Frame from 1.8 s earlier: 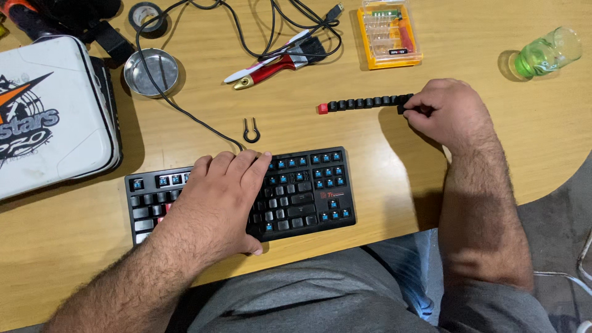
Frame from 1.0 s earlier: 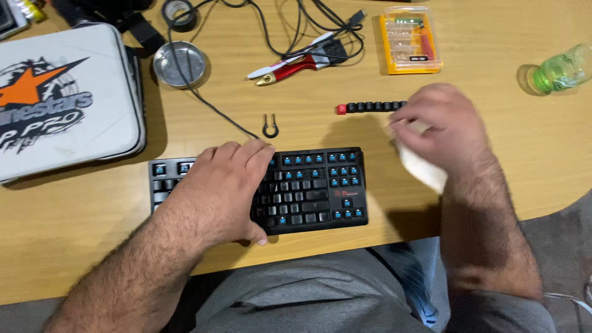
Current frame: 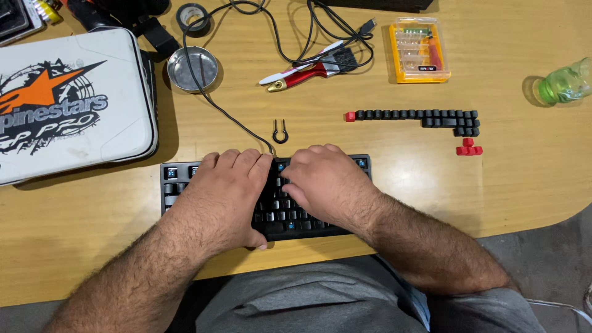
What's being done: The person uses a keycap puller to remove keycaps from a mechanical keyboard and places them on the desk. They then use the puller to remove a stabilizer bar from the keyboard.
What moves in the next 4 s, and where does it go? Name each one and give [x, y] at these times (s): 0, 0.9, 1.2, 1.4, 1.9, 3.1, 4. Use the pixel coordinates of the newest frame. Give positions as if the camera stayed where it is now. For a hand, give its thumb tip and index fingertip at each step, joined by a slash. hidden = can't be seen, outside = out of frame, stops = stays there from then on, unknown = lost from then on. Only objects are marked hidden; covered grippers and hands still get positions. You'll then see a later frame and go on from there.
black keycap: hidden hidden hidden [436, 108] [424, 129] [423, 124] hidden
right hand: [286, 188]/[289, 177] [286, 188]/[292, 178] [320, 161]/[318, 153] [432, 117]/[439, 101] [424, 134]/[422, 125] [429, 130]/[431, 123] [413, 129]/[417, 129]

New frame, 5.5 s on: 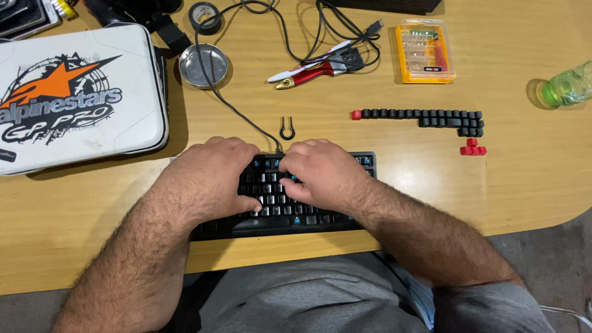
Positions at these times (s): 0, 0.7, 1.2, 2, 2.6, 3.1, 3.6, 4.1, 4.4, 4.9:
left hand: [258, 207]/[252, 158] [253, 209]/[255, 158] [254, 209]/[254, 160] [254, 209]/[255, 158] [257, 207]/[256, 157] [247, 165]/[251, 153] [250, 164]/[250, 158] stops
right hand: [283, 180]/[287, 171] [424, 133]/[423, 123] [421, 133]/[421, 121] [422, 125]/[420, 122] [409, 125]/[408, 122] [276, 181]/[274, 170] [276, 181]/[273, 173] [270, 181]/[276, 172] [272, 184]/[278, 174] [272, 180]/[280, 175]

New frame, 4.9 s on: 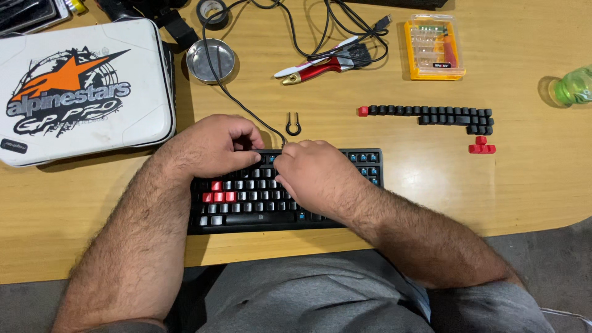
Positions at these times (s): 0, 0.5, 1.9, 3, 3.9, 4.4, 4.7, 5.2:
left hand: [260, 159]/[258, 151] [259, 160]/[257, 151] [259, 159]/[260, 154] [258, 161]/[258, 153] [259, 162]/[259, 154] [251, 143]/[262, 149] [257, 140]/[255, 148] [235, 112]/[249, 133]
right hand: [278, 175]/[286, 170] [280, 175]/[286, 168] [429, 119]/[428, 111] [421, 125]/[421, 119] [420, 127]/[421, 117] [287, 193]/[281, 175] [265, 185]/[264, 169] [267, 179]/[270, 170]

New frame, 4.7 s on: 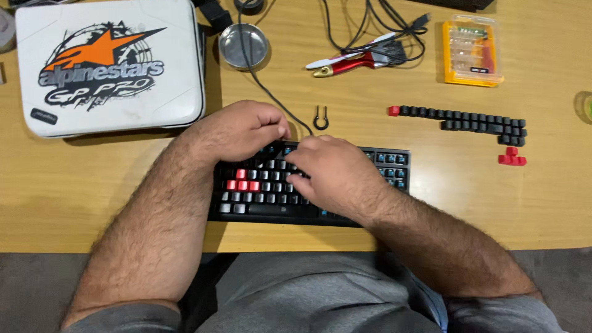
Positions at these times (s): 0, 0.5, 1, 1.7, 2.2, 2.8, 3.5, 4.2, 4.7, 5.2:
black keycap: hidden hidden hidden hidden hidden hidden hidden hidden [311, 151] [440, 128]
left hand: [289, 131]/[284, 139] [271, 100]/[280, 124] [281, 105]/[282, 129] [281, 118]/[286, 128] [281, 120]/[285, 130] [281, 115]/[285, 127] [271, 101]/[280, 123] [273, 105]/[280, 127] [273, 109]/[279, 127] [274, 114]/[284, 126]
right hand: [292, 177]/[291, 161] [294, 171]/[297, 162] [350, 146]/[346, 137] [443, 132]/[443, 124] [456, 121]/[457, 119] [392, 152]/[413, 145] [284, 172]/[289, 160] [277, 169]/[292, 164] [309, 160]/[313, 149] [443, 133]/[443, 126]

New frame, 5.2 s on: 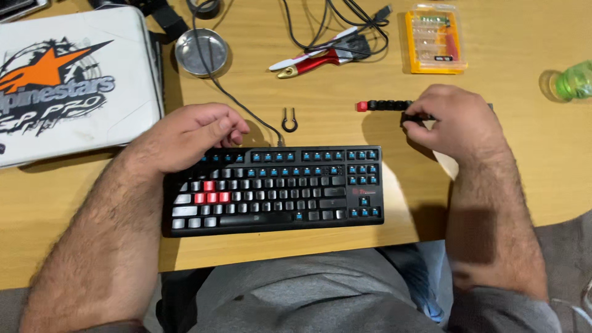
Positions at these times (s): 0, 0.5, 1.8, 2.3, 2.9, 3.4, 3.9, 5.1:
black keycap: [407, 118] [397, 116] [400, 116] [398, 117] stops
left hand: [233, 121]/[248, 132] [232, 126]/[247, 133] [232, 128]/[248, 133] [233, 127]/[247, 133] [222, 113]/[247, 127] [202, 95]/[240, 120] [199, 93]/[238, 121] [207, 105]/[243, 123]
right hand: [410, 124]/[410, 116] [405, 122]/[405, 110] [414, 117]/[408, 107] [400, 121]/[397, 112] [283, 179]/[273, 157] [236, 181]/[243, 171] [232, 178]/[245, 168] [397, 123]/[399, 110]

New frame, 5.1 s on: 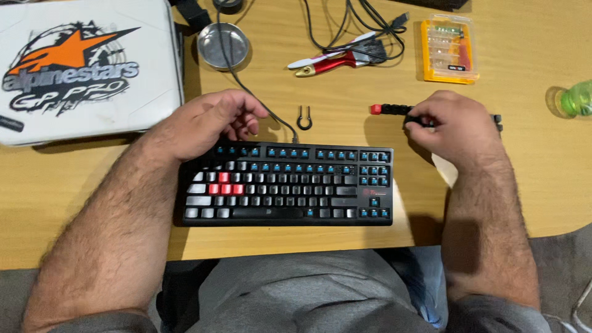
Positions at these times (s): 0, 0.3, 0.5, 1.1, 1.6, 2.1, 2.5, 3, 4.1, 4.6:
black keycap: hidden hidden hidden hidden hidden hidden [310, 134] [394, 121] [392, 120] hidden
left hand: [235, 97]/[264, 118] [235, 99]/[265, 118] [236, 102]/[265, 120] [238, 95]/[263, 117] [220, 86]/[258, 110] [225, 87]/[258, 113] [224, 89]/[256, 115] [230, 95]/[261, 116] [232, 93]/[259, 121] [196, 83]/[257, 106]
right hand: [411, 128]/[413, 116] [409, 127]/[408, 119] [409, 125]/[411, 114] [433, 104]/[429, 102] [242, 175]/[239, 156] [237, 171]/[248, 163] [311, 143]/[307, 126] [397, 127]/[396, 118] [392, 126]/[393, 116] [343, 147]/[343, 129]

